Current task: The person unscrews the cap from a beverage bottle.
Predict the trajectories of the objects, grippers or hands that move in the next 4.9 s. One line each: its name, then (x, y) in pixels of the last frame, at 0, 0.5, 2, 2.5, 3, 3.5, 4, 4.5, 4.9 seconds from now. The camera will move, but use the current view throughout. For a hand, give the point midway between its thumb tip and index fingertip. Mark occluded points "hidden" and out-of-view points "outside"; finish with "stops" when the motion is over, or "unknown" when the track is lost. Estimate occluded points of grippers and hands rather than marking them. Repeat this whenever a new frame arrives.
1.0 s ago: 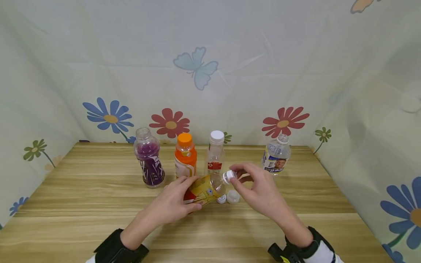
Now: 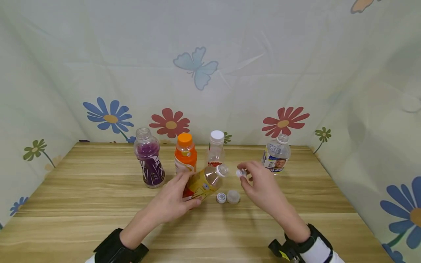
yellow-labeled tea bottle: (201, 185) (201, 183) (202, 184) (202, 184) (205, 186) (207, 188) (212, 186) (231, 178) (240, 172)
white tea bottle cap: (241, 172) (243, 182) (241, 197) stops
left hand: (203, 185) (203, 185) (203, 185) (204, 185) (206, 187) (209, 189) (211, 190) (203, 180) (194, 170)
right hand: (242, 172) (243, 182) (243, 196) (238, 187) (221, 181) (216, 182) (223, 177) (236, 167) (246, 160)

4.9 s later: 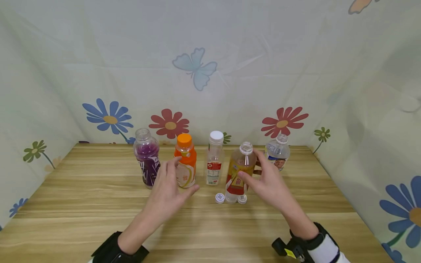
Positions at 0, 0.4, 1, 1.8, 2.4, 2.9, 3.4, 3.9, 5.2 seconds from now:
orange and white bottle: (185, 163) (185, 163) (185, 163) (185, 163) (185, 163) (185, 163) (185, 163) (185, 166) (197, 177)
orange bottle cap: (185, 140) (185, 140) (185, 140) (185, 140) (185, 140) (184, 140) (184, 140) (186, 142) (215, 164)
left hand: (194, 171) (190, 167) (189, 167) (187, 165) (186, 162) (188, 157) (189, 157) (189, 159) (202, 177)
right hand: (245, 160) (249, 155) (249, 155) (251, 153) (242, 159) (239, 163) (236, 165) (235, 166) (225, 171)

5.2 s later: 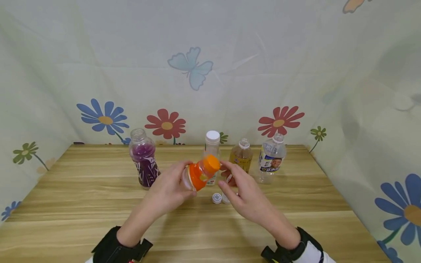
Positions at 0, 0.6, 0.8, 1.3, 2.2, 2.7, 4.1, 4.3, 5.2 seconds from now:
orange and white bottle: (193, 178) (199, 186) (200, 188) (204, 186) (207, 188) (208, 190) (205, 187) (205, 187) (202, 193)
orange bottle cap: (211, 164) (224, 176) (225, 178) (229, 176) (233, 181) stops
left hand: (199, 177) (205, 185) (206, 187) (205, 187) (207, 190) (209, 190) (208, 186) (208, 186) (207, 193)
right hand: (222, 171) (222, 172) (223, 175) (227, 172) (237, 179) (237, 179) (236, 179) stops

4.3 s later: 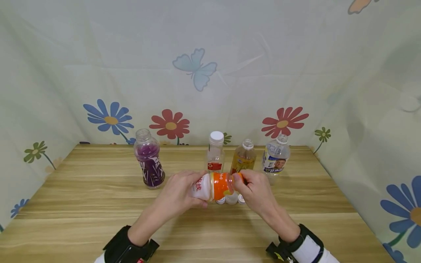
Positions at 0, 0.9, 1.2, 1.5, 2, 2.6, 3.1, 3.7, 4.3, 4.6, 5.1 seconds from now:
right hand: (239, 180) (237, 180) (235, 170) (232, 174) (232, 176) (231, 178) (231, 178) (231, 175) stops

